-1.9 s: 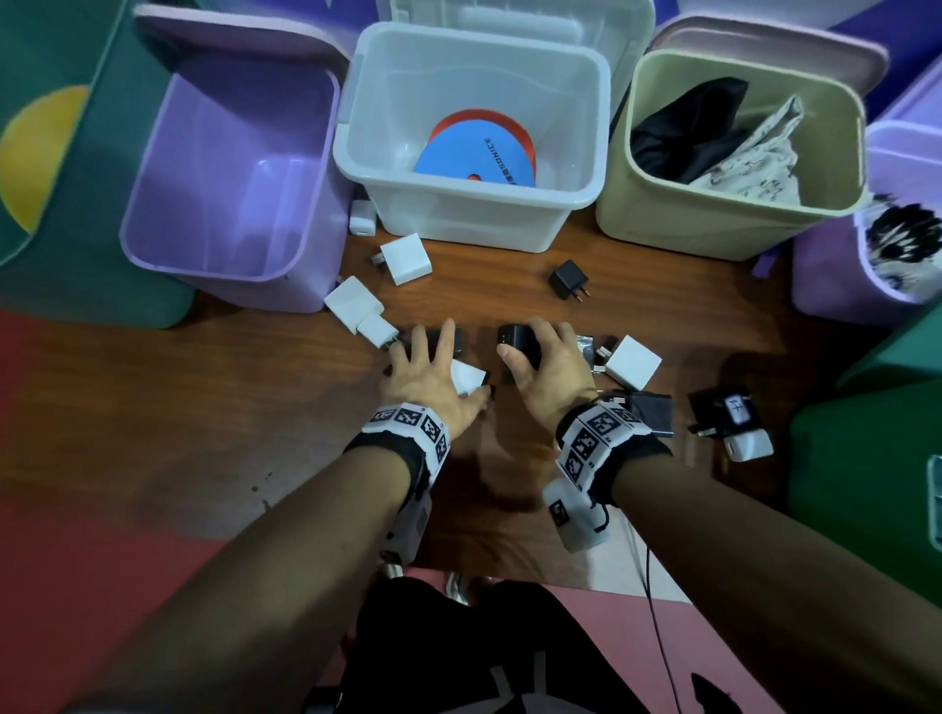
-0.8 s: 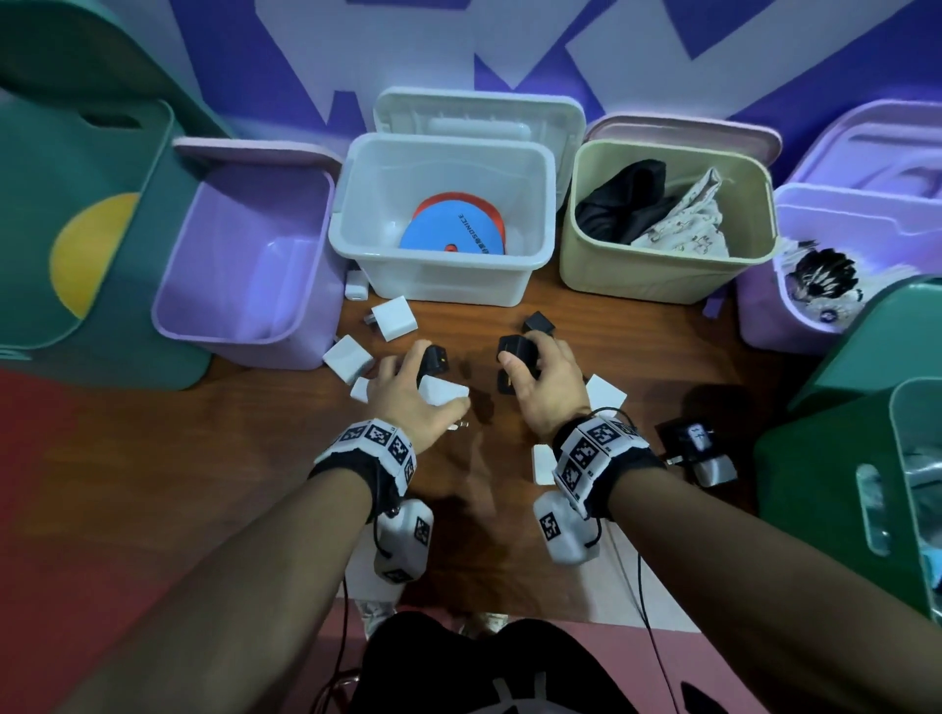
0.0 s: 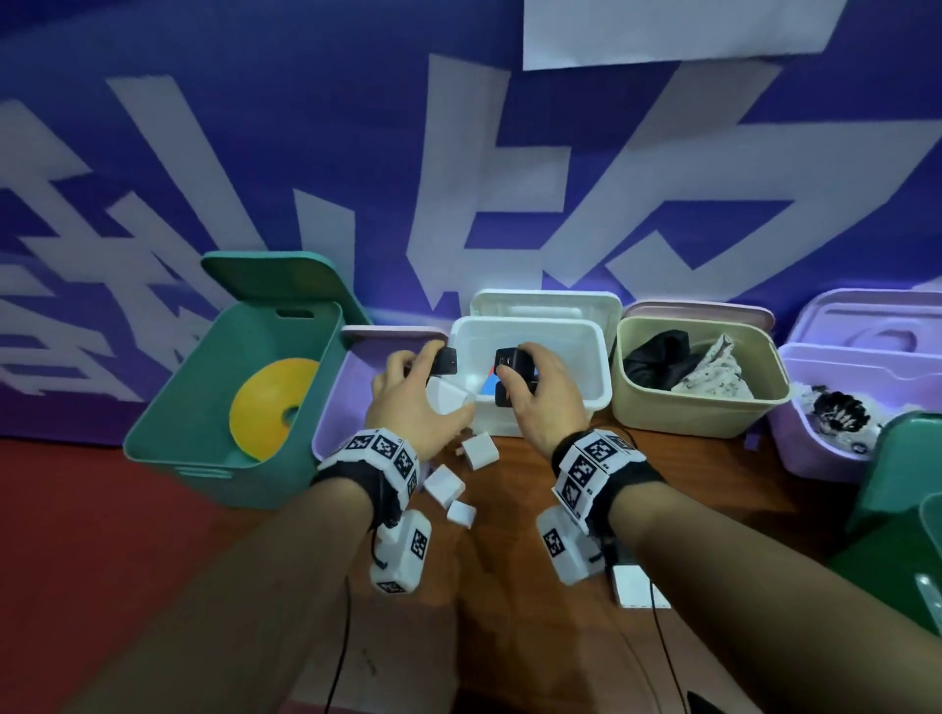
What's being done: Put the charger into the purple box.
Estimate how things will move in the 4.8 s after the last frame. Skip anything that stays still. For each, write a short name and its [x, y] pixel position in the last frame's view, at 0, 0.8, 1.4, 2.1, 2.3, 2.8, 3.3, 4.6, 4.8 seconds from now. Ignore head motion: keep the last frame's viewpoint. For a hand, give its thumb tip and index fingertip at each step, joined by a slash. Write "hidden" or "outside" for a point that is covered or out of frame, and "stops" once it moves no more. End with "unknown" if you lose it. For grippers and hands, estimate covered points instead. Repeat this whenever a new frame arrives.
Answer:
small white and black charger bunch: [446, 383] [358, 365] [382, 378] [388, 440] [388, 440] [388, 440] [388, 440] hidden hidden
black charger bunch: [512, 369] [419, 359] [433, 369] [416, 394] [396, 410] stops
long white charger bunched with dark chargers: [637, 586] [637, 586] [637, 586] [637, 586] [637, 586] [637, 586] [637, 586] [643, 558] [640, 538]
left hand: [472, 402]/[437, 341] [371, 371]/[353, 332] [391, 370]/[386, 366] [353, 341]/[364, 353] [340, 342]/[352, 351] [403, 353]/[408, 355] [599, 481]/[586, 457] [646, 585]/[625, 522] [633, 538]/[613, 523]
right hand: [503, 365]/[513, 349] [397, 348]/[406, 342] [407, 352]/[415, 350] [396, 367]/[410, 372] [392, 369]/[409, 374] [455, 368]/[469, 364] [658, 479]/[660, 475] [673, 555]/[682, 530] [679, 548]/[683, 530]

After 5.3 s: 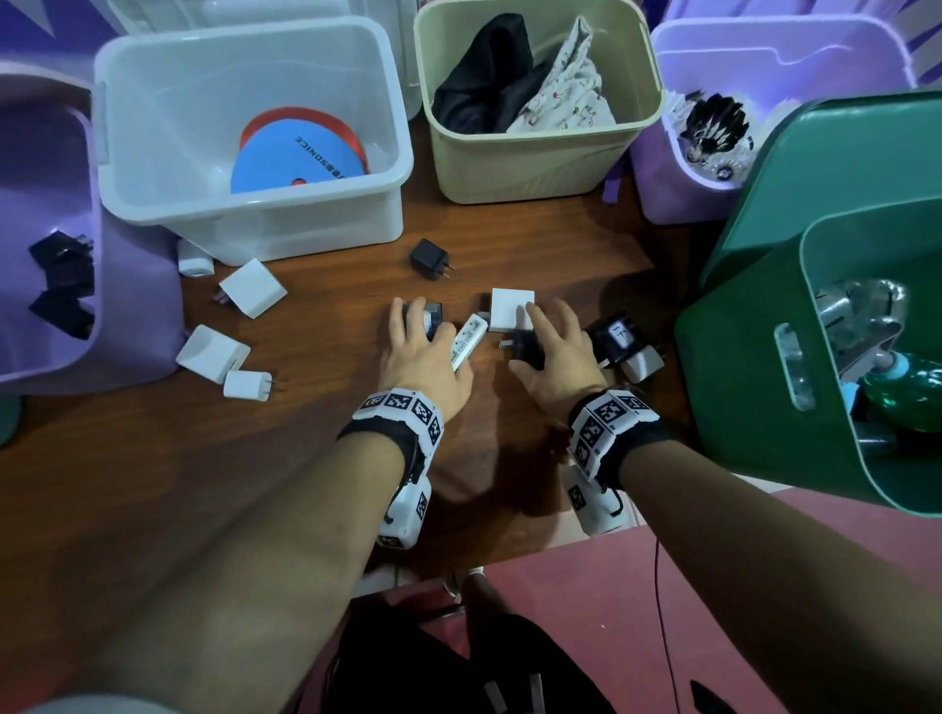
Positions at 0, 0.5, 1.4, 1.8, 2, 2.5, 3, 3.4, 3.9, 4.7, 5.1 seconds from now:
long white charger bunched with dark chargers: [465, 340] [462, 320] [447, 299] [424, 289] [423, 292] [423, 303] [417, 304] [416, 314] [406, 308] [106, 72] outside
square white charger bunched with black charger: [517, 319] [511, 303] [510, 307] [508, 308] [507, 311] [469, 325] [464, 343] [466, 345] [458, 345] [339, 142] outside
left hand: [466, 360]/[450, 334] [458, 334]/[437, 309] [444, 313]/[422, 296] [420, 292]/[398, 307] [418, 294]/[393, 305] [421, 309]/[395, 324] [409, 307]/[396, 324] [410, 311]/[410, 336] [401, 316]/[399, 327] [69, 82]/[101, 104] outside
right hand: [513, 361]/[527, 303] [486, 331]/[512, 281] [496, 326]/[523, 273] [496, 326]/[522, 282] [492, 329]/[517, 287] [460, 331]/[482, 305] [446, 328]/[449, 338] [453, 330]/[450, 330] [434, 333]/[432, 347] [226, 80]/[285, 63] outside

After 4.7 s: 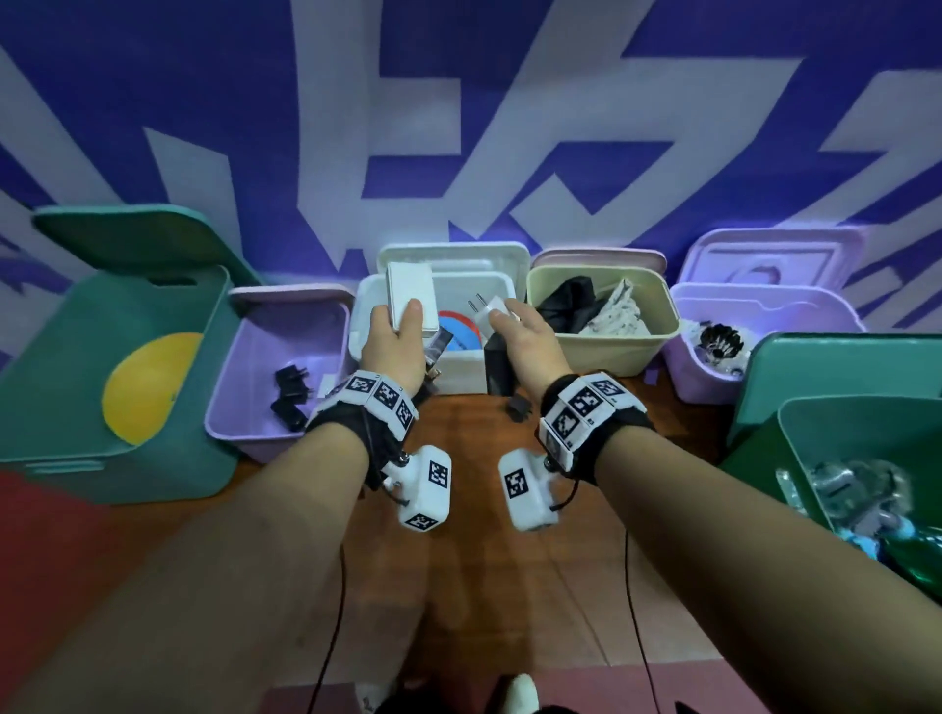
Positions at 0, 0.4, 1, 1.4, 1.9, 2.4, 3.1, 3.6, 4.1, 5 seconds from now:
long white charger bunched with dark chargers: [412, 297] [295, 232] [250, 311] [299, 337] [330, 378] stops
square white charger bunched with black charger: [495, 331] [413, 268] [320, 320] [344, 344] hidden hidden [287, 388] stops
left hand: [412, 302]/[405, 309] [284, 231]/[290, 251] [219, 295]/[224, 314] [266, 316]/[269, 338] [243, 291]/[255, 321] [332, 314]/[333, 329] [372, 414]/[370, 418] [320, 454]/[324, 471] [331, 452]/[335, 467] [410, 476]/[354, 435]
right hand: [480, 307]/[489, 300] [380, 228]/[403, 219] [257, 284]/[285, 296] [301, 311]/[319, 313] [299, 302]/[308, 311] [387, 324]/[383, 347] [419, 401]/[422, 401] [359, 412]/[359, 387] [369, 425]/[367, 397] [467, 424]/[498, 392]

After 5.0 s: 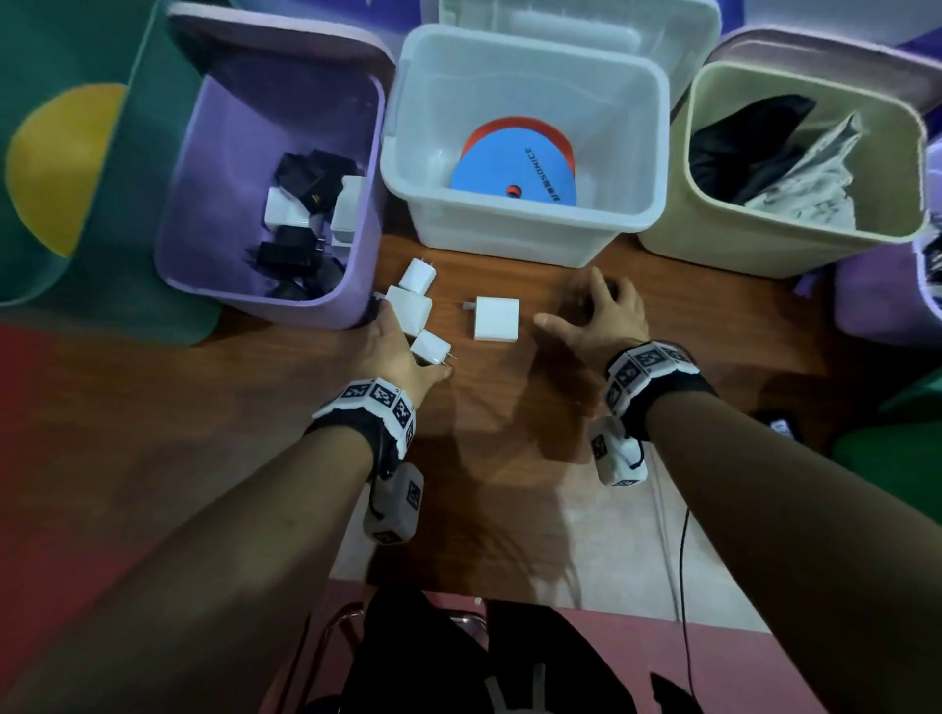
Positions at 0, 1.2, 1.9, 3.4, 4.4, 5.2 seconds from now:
bunch of white chargers: [414, 312] [451, 300] [473, 305] outside [209, 66] [255, 196]
square white charger: [496, 318] [511, 314] [540, 320] outside outside [296, 190]
left hand: [450, 366]/[379, 297] [494, 333]/[461, 279] [503, 328]/[471, 304] outside [211, 41]/[223, 104] outside/[179, 44]
right hand: [539, 315]/[588, 271] [499, 330]/[531, 297] [526, 337]/[562, 306] outside outside/[332, 56] [255, 93]/[320, 109]

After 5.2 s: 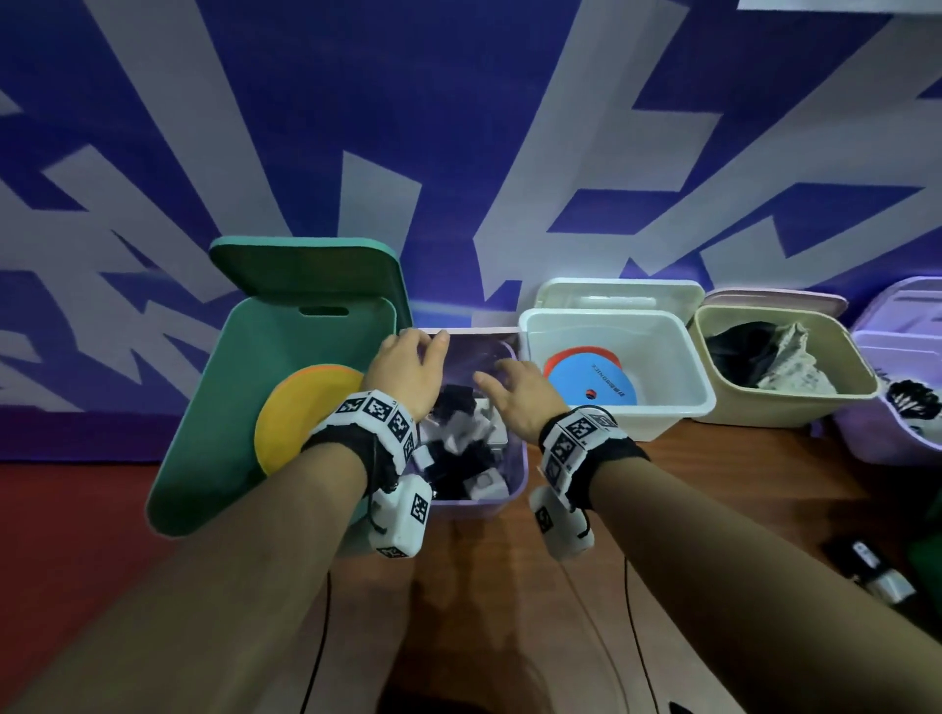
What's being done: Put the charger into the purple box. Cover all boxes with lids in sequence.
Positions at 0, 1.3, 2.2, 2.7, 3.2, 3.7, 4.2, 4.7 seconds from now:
labelled black charger bunched with white charger: [871, 570] [878, 571] [765, 503] [613, 363] [450, 370] [487, 432] hidden hidden
left hand: [439, 334]/[431, 353] [901, 591]/[866, 529] [789, 519]/[770, 494] [636, 378]/[618, 352] [470, 377]/[450, 362] [471, 371]/[457, 365] [389, 348]/[372, 343] [304, 340]/[278, 330]
right hand: [477, 374]/[495, 372] outside/[939, 573] [828, 494]/[822, 486] [679, 340]/[658, 342] [491, 333]/[487, 353] [512, 344]/[516, 358] [452, 330]/[458, 345] [393, 321]/[407, 321]

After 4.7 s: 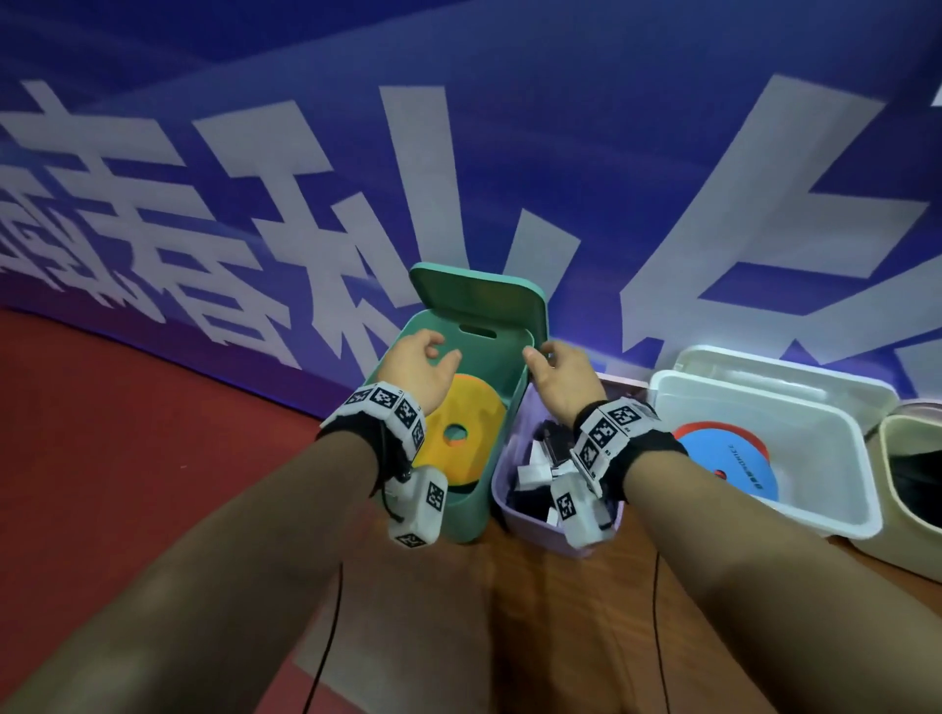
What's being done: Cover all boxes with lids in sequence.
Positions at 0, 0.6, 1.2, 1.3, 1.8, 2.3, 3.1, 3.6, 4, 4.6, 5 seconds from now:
green box lid: [480, 297] [480, 297] [462, 292] [457, 289] [429, 317] [424, 365] [430, 395] stops
left hand: [455, 347]/[440, 336] [439, 273]/[410, 257] [425, 255]/[411, 261] [418, 251]/[404, 258] [377, 276]/[358, 292] [367, 390]/[359, 373] [372, 409]/[351, 388] [387, 408]/[372, 380] stops
right hand: [525, 348]/[539, 352] [510, 293]/[554, 281] [495, 274]/[533, 271] [490, 270]/[530, 267] [470, 294]/[494, 311] [447, 410]/[485, 395] [455, 435]/[501, 428] [453, 420]/[497, 406] [453, 420]/[496, 411] [446, 414]/[493, 406] [456, 408]/[495, 402]

